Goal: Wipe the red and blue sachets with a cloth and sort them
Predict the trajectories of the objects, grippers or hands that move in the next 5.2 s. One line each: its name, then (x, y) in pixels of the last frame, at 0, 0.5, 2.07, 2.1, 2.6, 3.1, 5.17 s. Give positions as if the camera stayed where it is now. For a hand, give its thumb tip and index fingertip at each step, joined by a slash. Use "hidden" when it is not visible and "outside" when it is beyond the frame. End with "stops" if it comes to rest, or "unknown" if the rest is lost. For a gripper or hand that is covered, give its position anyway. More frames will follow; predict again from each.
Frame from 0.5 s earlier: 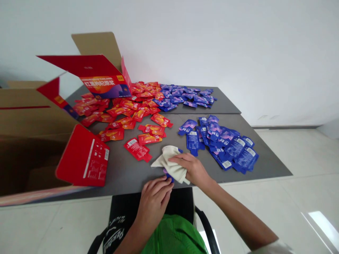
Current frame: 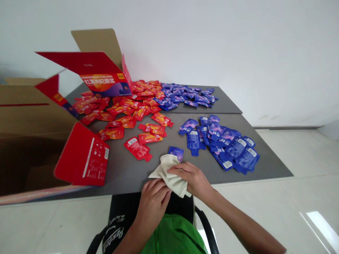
cream cloth: (171, 175) (172, 177) (217, 186) (217, 187) (212, 184) (211, 182) hidden
blue sachet: (175, 157) (174, 156) (195, 126) (198, 126) (213, 119) (214, 120) (210, 119)
left hand: (169, 189)/(174, 188) (169, 188)/(173, 187) (198, 125)/(195, 130) (201, 123)/(198, 128) (216, 118)/(212, 118) (212, 122)/(208, 120) (151, 153)/(147, 142)
right hand: (178, 174)/(167, 168) (180, 175)/(168, 169) (218, 186)/(216, 176) (218, 186)/(217, 176) (217, 187)/(212, 177) (219, 187)/(210, 177) unknown

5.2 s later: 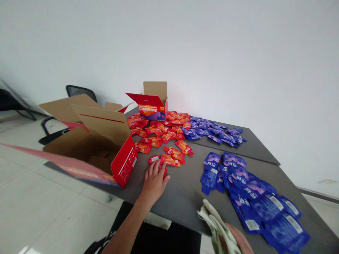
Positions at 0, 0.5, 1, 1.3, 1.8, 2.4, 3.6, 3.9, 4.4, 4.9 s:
cream cloth: hidden hidden (220, 234) (221, 236) (215, 220) (177, 173) (158, 196) (177, 173) stops
red sachet: (157, 164) (154, 169) (160, 184) (170, 185) (168, 185) (167, 184) (171, 180) (166, 185) stops
left hand: (167, 176)/(166, 164) (163, 178)/(163, 168) (156, 200)/(166, 189) (163, 203)/(178, 193) (160, 215)/(167, 201) (164, 215)/(166, 203) (161, 215)/(163, 211) (162, 214)/(164, 205) stops

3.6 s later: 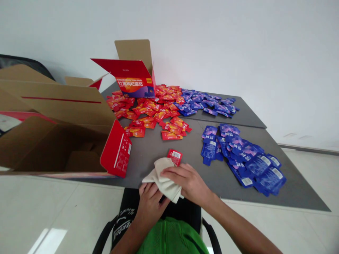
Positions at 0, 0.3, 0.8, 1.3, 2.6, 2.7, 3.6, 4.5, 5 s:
cream cloth: (164, 179) (179, 152) (176, 152) (176, 152) (165, 175) (169, 165) (169, 169) (178, 152) (215, 177)
red sachet: (174, 160) (170, 166) (170, 167) (171, 167) (174, 157) (176, 155) (176, 154) (171, 166) (174, 161)
left hand: (169, 192)/(170, 188) (170, 191)/(171, 184) (172, 191)/(172, 184) (172, 191)/(172, 184) (171, 190)/(170, 190) (171, 191)/(172, 186) (170, 190)/(171, 188) (173, 191)/(173, 185) (174, 167)/(168, 153)
right hand: (174, 179)/(163, 171) (182, 155)/(175, 147) (181, 155)/(173, 146) (181, 155)/(172, 147) (173, 178)/(162, 172) (174, 169)/(165, 162) (178, 172)/(165, 165) (182, 156)/(175, 148) (216, 180)/(218, 168)

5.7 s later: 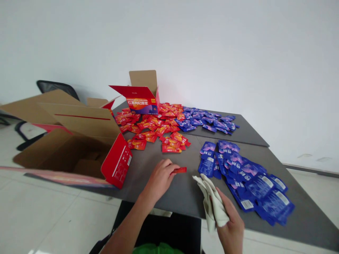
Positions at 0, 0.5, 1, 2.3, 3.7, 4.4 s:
cream cloth: (212, 201) (211, 201) (196, 192) (171, 179) (166, 188) (172, 181)
left hand: (174, 172)/(180, 169) (164, 187)/(169, 173) (170, 210)/(176, 198) (172, 211)/(175, 201) stops
right hand: (214, 205)/(215, 192) (214, 204)/(214, 191) (198, 195)/(195, 181) (176, 183)/(168, 173) (174, 191)/(165, 181) (176, 186)/(169, 175)

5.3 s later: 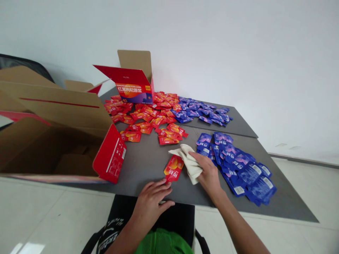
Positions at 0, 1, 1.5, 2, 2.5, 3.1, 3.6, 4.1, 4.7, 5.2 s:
cream cloth: (189, 162) (219, 205) (215, 203) (220, 207) (215, 203) (216, 205) (215, 203) (214, 204) (214, 204) (216, 206)
red sachet: (174, 168) (194, 155) (212, 149) (187, 162) (148, 163) stops
red sachet: (168, 141) (168, 141) (168, 141) (168, 141) (168, 141) (168, 141) (168, 140) (168, 139) (171, 139) (178, 172)
left hand: (173, 200)/(172, 192) (193, 154)/(187, 159) (212, 148)/(204, 153) (187, 168)/(182, 162) (148, 167)/(138, 156) (148, 175)/(147, 166) (178, 148)/(177, 142) (177, 143)/(173, 136) (178, 143)/(176, 141) (180, 166)/(179, 166)
right hand: (192, 164)/(189, 153) (218, 204)/(215, 192) (219, 211)/(213, 194) (219, 210)/(215, 196) (215, 206)/(211, 194) (216, 205)/(211, 194) (218, 207)/(212, 195) unknown

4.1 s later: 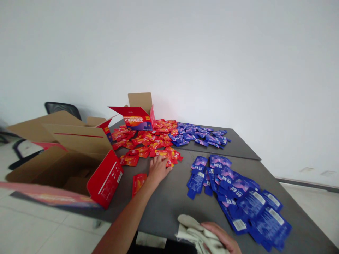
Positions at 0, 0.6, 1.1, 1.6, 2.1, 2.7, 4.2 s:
cream cloth: (203, 239) (203, 239) (206, 242) (208, 247) (210, 241) (170, 204) (168, 211)
red sachet: (164, 163) (166, 163) (168, 198) (170, 209) (172, 210) (168, 221) (177, 196)
left hand: (171, 167)/(168, 160) (172, 166)/(170, 165) (168, 190)/(168, 191) (168, 204)/(166, 184) (167, 244)/(174, 230) (164, 240)/(172, 235) (160, 238)/(167, 240)

